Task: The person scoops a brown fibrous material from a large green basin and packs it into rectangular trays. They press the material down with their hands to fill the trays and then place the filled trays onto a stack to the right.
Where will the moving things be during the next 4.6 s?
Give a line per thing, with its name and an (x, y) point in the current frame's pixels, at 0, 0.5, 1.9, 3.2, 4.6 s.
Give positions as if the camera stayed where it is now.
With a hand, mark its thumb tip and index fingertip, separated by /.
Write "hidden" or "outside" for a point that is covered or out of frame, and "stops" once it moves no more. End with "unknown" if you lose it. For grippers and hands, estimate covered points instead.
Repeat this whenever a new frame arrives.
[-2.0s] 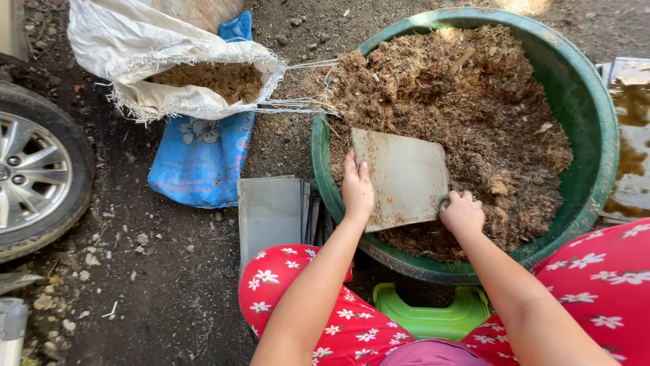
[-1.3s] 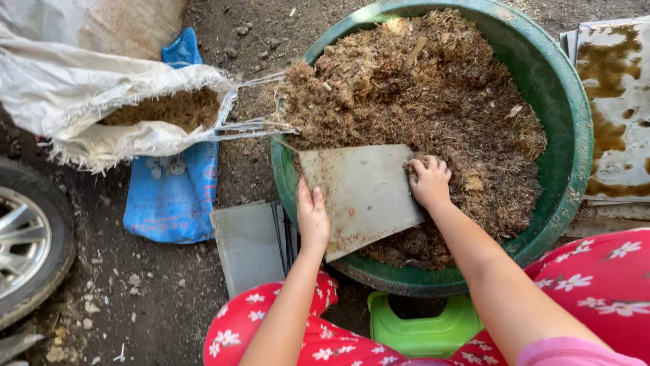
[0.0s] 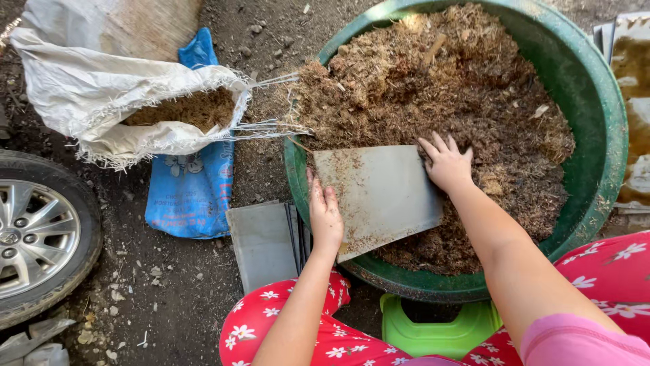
gray rectangular metal sheet: (378, 198) (390, 175) (402, 166) (385, 166) (351, 166)
handful of brown fibrous material: (437, 153) (455, 171) (356, 130) hidden (508, 149)
left hand: (329, 186)/(315, 172) (343, 157)/(342, 148) (334, 142)/(358, 125) (328, 148)/(335, 136) (329, 169)/(316, 151)
right hand: (429, 162)/(422, 138) (447, 186)/(455, 159) (371, 153)/(368, 118) (404, 172)/(425, 156) (489, 163)/(525, 135)

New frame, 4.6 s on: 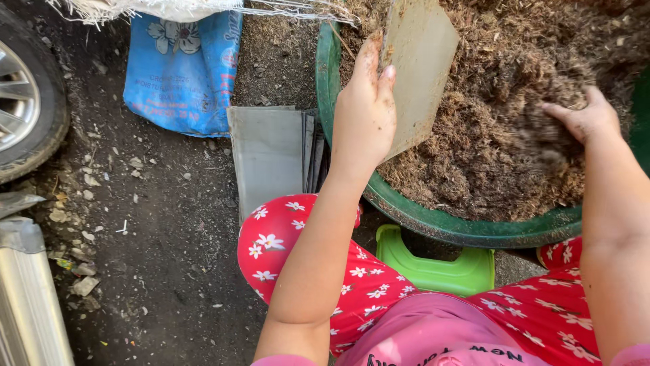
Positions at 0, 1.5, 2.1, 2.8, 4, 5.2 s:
gray rectangular metal sheet: (416, 71) (406, 75) (425, 65) (415, 75) (398, 118) (401, 123)
handful of brown fibrous material: (564, 97) (453, 23) (435, 65) (392, 130) (494, 118) (518, 99)
left hand: (389, 69)/(373, 41) (371, 33)/(387, 17) (392, 55)/(393, 45) (373, 58)/(370, 35) (341, 113)/(331, 99) (329, 114)/(326, 108)
right hand: (536, 109)/(588, 84) (434, 24)/(450, 17) (410, 87)/(413, 81) (376, 145)/(386, 133) (468, 126)/(479, 107) (496, 113)/(510, 90)

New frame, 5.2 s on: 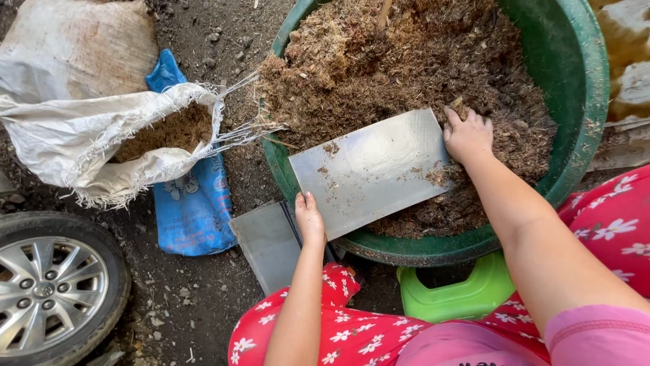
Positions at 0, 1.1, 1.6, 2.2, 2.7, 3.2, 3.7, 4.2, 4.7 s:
gray rectangular metal sheet: (372, 173) (374, 162) (371, 164) (378, 162) (310, 119) (259, 156) (189, 183) (149, 271) (266, 251)
left hand: (308, 193)/(306, 188) (313, 182)/(314, 175) (315, 179)/(317, 176) (325, 177)/(318, 172) (251, 124)/(240, 111) (227, 142)/(212, 124) (138, 160)/(128, 147) (126, 306)/(125, 301) (268, 293)/(272, 287)
right hand: (447, 129)/(449, 106) (330, 184)/(321, 167) (378, 162)/(381, 144) (435, 112)/(443, 95) (412, 62)/(403, 36) (412, 66)/(403, 35) (420, 51)/(411, 12) unknown

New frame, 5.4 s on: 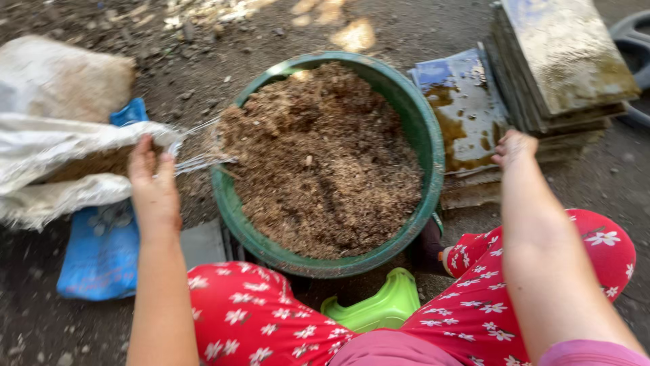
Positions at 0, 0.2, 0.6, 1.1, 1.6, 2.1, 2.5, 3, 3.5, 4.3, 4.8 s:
oil-stained rectangular metal sheet: (459, 112) (459, 112) (459, 112) (489, 99) (457, 58) (282, 151) (238, 165) (248, 175) (274, 185) (296, 185) (300, 180)
handful of brown fibrous material: hidden hidden hidden hidden hidden hidden hidden (348, 229) (342, 187) (362, 184) (306, 196)
left hand: (171, 164)/(147, 145) (265, 154)/(250, 132) (312, 165)/(302, 148) (317, 162)/(307, 145) (288, 136)/(275, 120) (218, 147)/(233, 152) (206, 175)/(196, 168) (220, 179)/(212, 173) (244, 189)/(237, 185) (265, 200)/(261, 205) (264, 190)/(261, 194)
right hand: (501, 126)/(497, 128) (478, 163)/(473, 164) (445, 166)/(437, 175) (487, 142)/(487, 138) (516, 96)/(517, 84) (375, 155)/(366, 150) (335, 179)/(342, 170) (343, 250)/(341, 218) (337, 199)/(345, 172) (346, 189)/(358, 185) (299, 205)/(311, 196)

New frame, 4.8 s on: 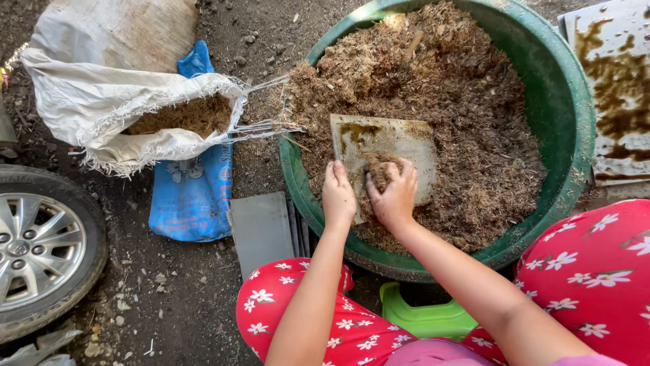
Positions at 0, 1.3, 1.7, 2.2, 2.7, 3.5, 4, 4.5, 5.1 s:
oil-stained rectangular metal sheet: (384, 163) (386, 164) (392, 149) (397, 151) (392, 147) (403, 138) (384, 145) (381, 164) (400, 148)
handful of brown fibrous material: (382, 170) (419, 122) (370, 156) (366, 104) (426, 134) hidden hidden (415, 171) (414, 185)
left hand: (336, 163)/(332, 162) (358, 170)/(355, 173) (356, 152)/(346, 150) (371, 160)/(347, 152) (367, 147)/(349, 143) (366, 128)/(359, 112) (347, 130)/(351, 129) (333, 147)/(329, 145) (348, 123)/(350, 127)
right hand: (373, 180)/(387, 170) (414, 122)/(415, 118) (358, 159)/(364, 147) (364, 123)/(368, 108) (415, 124)/(416, 130) (383, 141)/(388, 120) (397, 90)/(403, 81) (408, 175)/(412, 160) (397, 231)/(388, 193)

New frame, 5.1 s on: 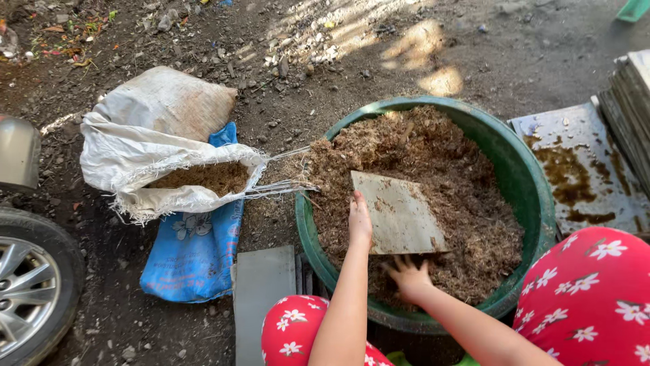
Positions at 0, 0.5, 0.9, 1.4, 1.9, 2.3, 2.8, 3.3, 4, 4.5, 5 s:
oil-stained rectangular metal sheet: (398, 215) (401, 214) (401, 210) (404, 204) (407, 201) (395, 210) (406, 189) (409, 195) (407, 208) (406, 198) (411, 201)
handful of brown fibrous material: (410, 253) (409, 265) (408, 274) (423, 263) (393, 196) (424, 201) (422, 199) (400, 194) (444, 213) (410, 177) (420, 179)
left hand: (355, 190)/(354, 197) (363, 192)/(360, 199) (365, 185)/(363, 190) (362, 175)/(364, 171) (363, 178)/(367, 169) (370, 188)/(361, 182) (389, 174)/(381, 168) (383, 171)/(375, 169) (395, 189)/(368, 185) (407, 176)/(383, 174) (410, 182)/(385, 177)
right hand: (397, 300)/(387, 262) (406, 293)/(387, 267) (416, 293)/(398, 279) (427, 281)/(412, 251) (383, 203)/(389, 184) (417, 197)/(422, 194) (419, 203)/(429, 193) (389, 194)/(394, 186) (435, 204)/(445, 211) (404, 177)/(405, 171) (409, 173)/(414, 171)

